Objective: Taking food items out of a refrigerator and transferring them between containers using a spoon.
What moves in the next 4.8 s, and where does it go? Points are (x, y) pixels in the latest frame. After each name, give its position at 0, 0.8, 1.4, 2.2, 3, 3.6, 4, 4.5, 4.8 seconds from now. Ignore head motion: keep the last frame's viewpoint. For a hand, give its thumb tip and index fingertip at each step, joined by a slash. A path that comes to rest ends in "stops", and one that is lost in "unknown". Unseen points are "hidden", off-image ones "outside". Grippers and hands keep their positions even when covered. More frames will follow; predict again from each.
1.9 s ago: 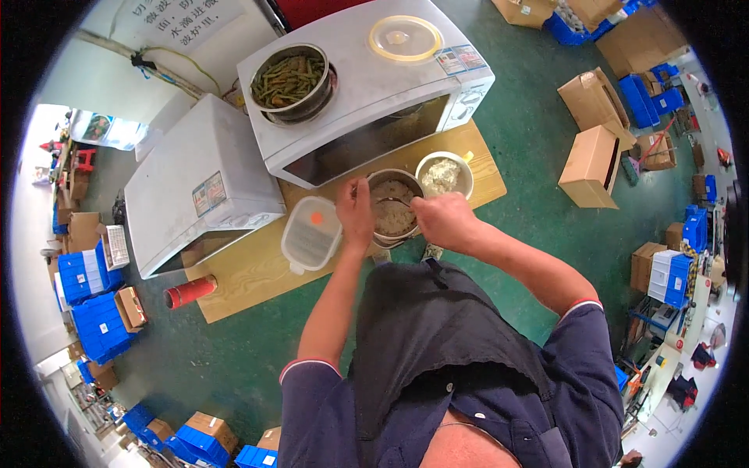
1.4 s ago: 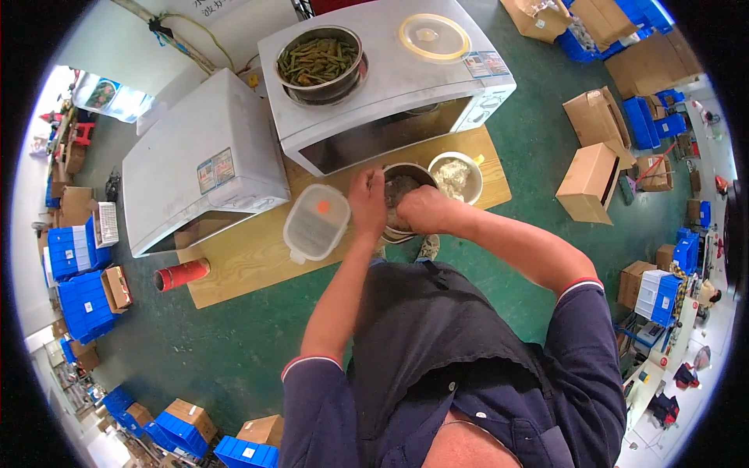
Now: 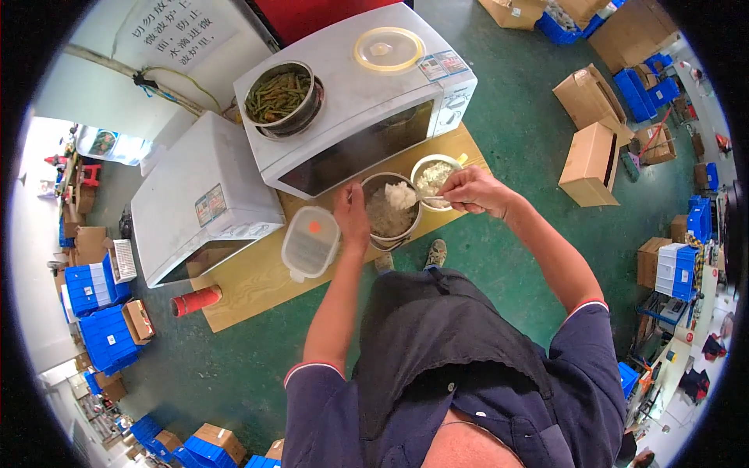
metal spoon: (424, 197) (464, 178) (385, 199) (394, 216) (388, 204) (399, 207) (450, 186) (464, 176) (468, 186)
right hand: (448, 199)/(444, 199) (482, 191)/(480, 189) (400, 210)/(400, 206) (413, 223)/(415, 221) (397, 208)/(399, 210) (415, 206)/(414, 210) (466, 191)/(463, 194) (475, 198)/(473, 192) (478, 206)/(476, 197)

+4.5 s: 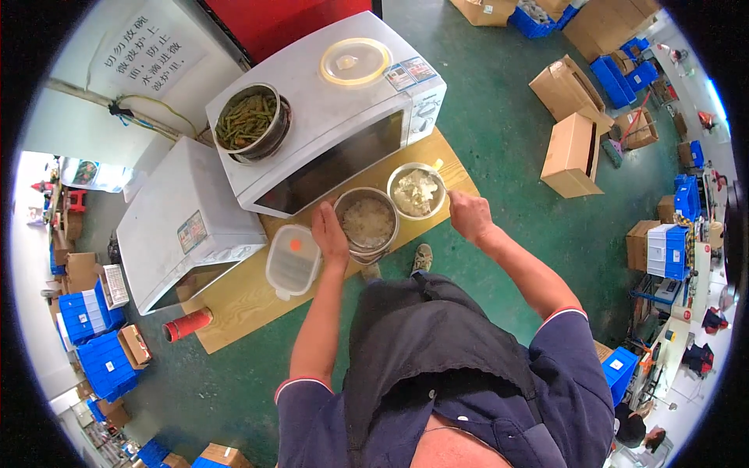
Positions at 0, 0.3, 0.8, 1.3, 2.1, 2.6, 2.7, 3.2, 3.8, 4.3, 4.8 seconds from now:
metal spoon: (441, 183) (445, 193) (443, 196) (443, 196) (441, 191) (436, 189) (436, 190) (385, 208) (361, 216) (361, 235) (379, 235)
right hand: (454, 203)/(451, 197) (457, 211)/(454, 203) (456, 215)/(455, 209) (458, 213)/(455, 205) (455, 209)/(453, 198) (456, 208)/(451, 200) (459, 210)/(453, 203) (415, 227)/(409, 222) (380, 226)/(378, 220) (387, 244)/(385, 241) (388, 232)/(384, 232)

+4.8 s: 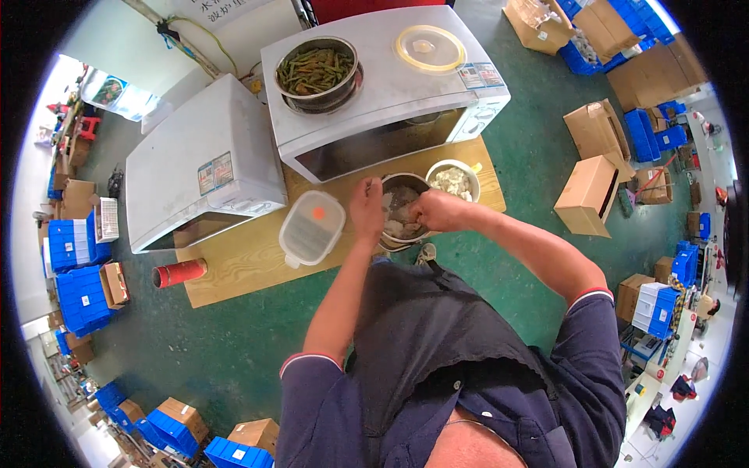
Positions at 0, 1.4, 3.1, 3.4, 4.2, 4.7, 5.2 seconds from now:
metal spoon: (412, 222) (481, 192) (404, 200) (403, 205) (399, 220) (419, 221) (481, 196)
right hand: (422, 221)/(417, 220) (491, 205)/(486, 200) (414, 206)/(416, 202) (410, 212)/(412, 210) (421, 232)/(419, 229) (437, 217)/(431, 218) (492, 206)/(486, 204)

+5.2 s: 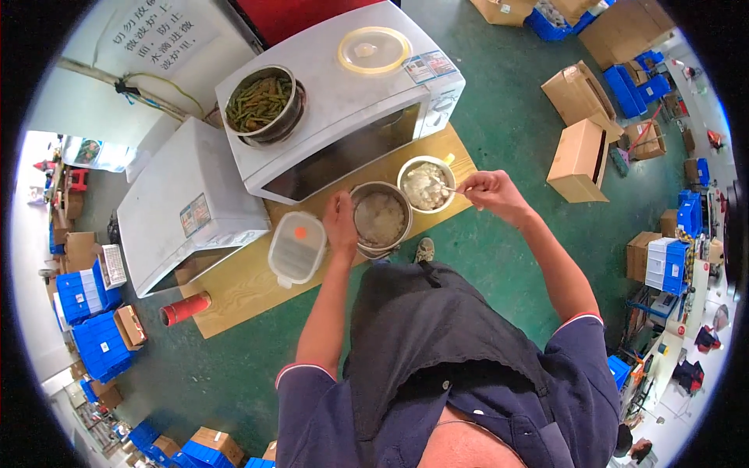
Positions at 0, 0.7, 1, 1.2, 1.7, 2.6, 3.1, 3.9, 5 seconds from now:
metal spoon: (452, 190) (443, 190) (448, 186) (451, 186) (456, 186) (464, 188) (480, 211) (527, 229) (522, 219)
left hand: (343, 195)/(348, 195) (344, 194)/(349, 195) (344, 196)/(348, 196) (344, 195)/(347, 194) (343, 195)/(349, 194) (341, 196)/(348, 195) (327, 205)/(334, 204) (316, 240)/(318, 237) (230, 184)/(229, 181)
right hand: (465, 197)/(459, 197) (458, 205)/(453, 197) (466, 202)/(460, 192) (468, 199)/(463, 190) (468, 200)/(466, 192) (469, 210)/(468, 210) (506, 215)/(495, 223) (549, 228)/(540, 233) (552, 224)/(540, 230)

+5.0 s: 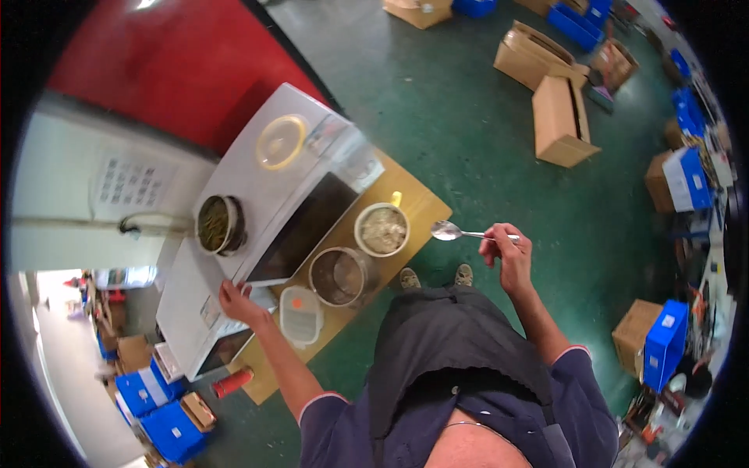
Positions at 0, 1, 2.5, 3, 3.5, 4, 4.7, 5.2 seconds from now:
metal spoon: (466, 233) (681, 157) (491, 67) (467, 138) (504, 148) (509, 165) (428, 199) (473, 202)
steel bowl of green beans: (217, 223) (217, 223) (217, 223) (217, 223) (218, 221) (200, 222) (316, 286) (325, 274)
left hand: (225, 283)/(226, 279) (405, 190)/(409, 186) (434, 169)/(435, 166) (279, 281)/(279, 279) (215, 243)/(220, 247) (199, 252)/(199, 251) (314, 299)/(308, 296) (286, 280)/(274, 282)
right hand: (500, 225)/(490, 235) (681, 110)/(683, 150) (491, 41)/(496, 55) (469, 115)/(470, 131) (468, 112)/(486, 127) (463, 123)/(478, 140) (407, 199)/(421, 200) (419, 191)/(432, 193)

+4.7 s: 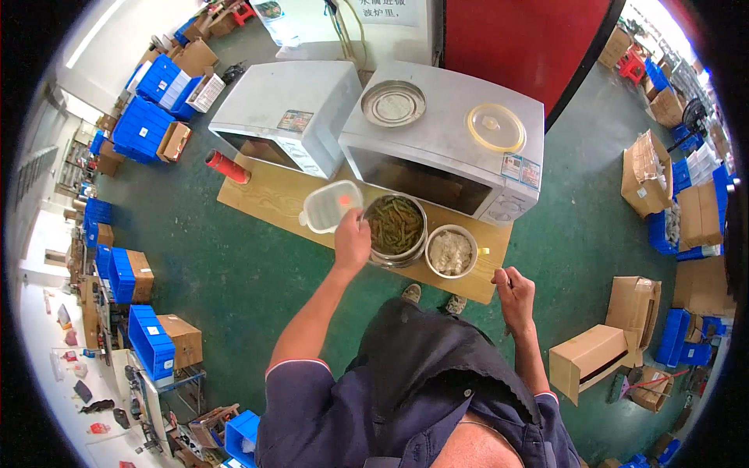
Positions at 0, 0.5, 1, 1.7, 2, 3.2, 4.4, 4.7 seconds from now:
metal spoon: (503, 287) (515, 326) (523, 338) (473, 268) (455, 264) hidden hidden hidden
steel bowl of green beans: (393, 227) (415, 235) (415, 235) (415, 235) (415, 235) hidden hidden hidden
round steel lid: (393, 104) (393, 104) (387, 104) (388, 221) (396, 224) (409, 229) (405, 234) (405, 234)
clear plastic lid with yellow rim: (496, 128) (496, 128) (496, 128) (496, 128) (496, 128) (496, 128) (491, 131) (485, 153)
left hand: (364, 219)/(362, 211) (369, 184)/(360, 173) (370, 108)/(365, 112) (378, 244)/(386, 228) (398, 259)/(401, 240) (413, 238)/(405, 211) (475, 163)/(483, 149) (471, 183)/(483, 170)
right hand: (498, 270)/(499, 280) (507, 276)/(508, 286) (524, 289)/(522, 301) (472, 271)/(478, 275) (452, 269)/(461, 273) (415, 260)/(422, 240) (476, 260)/(479, 251) (480, 275)/(488, 272)

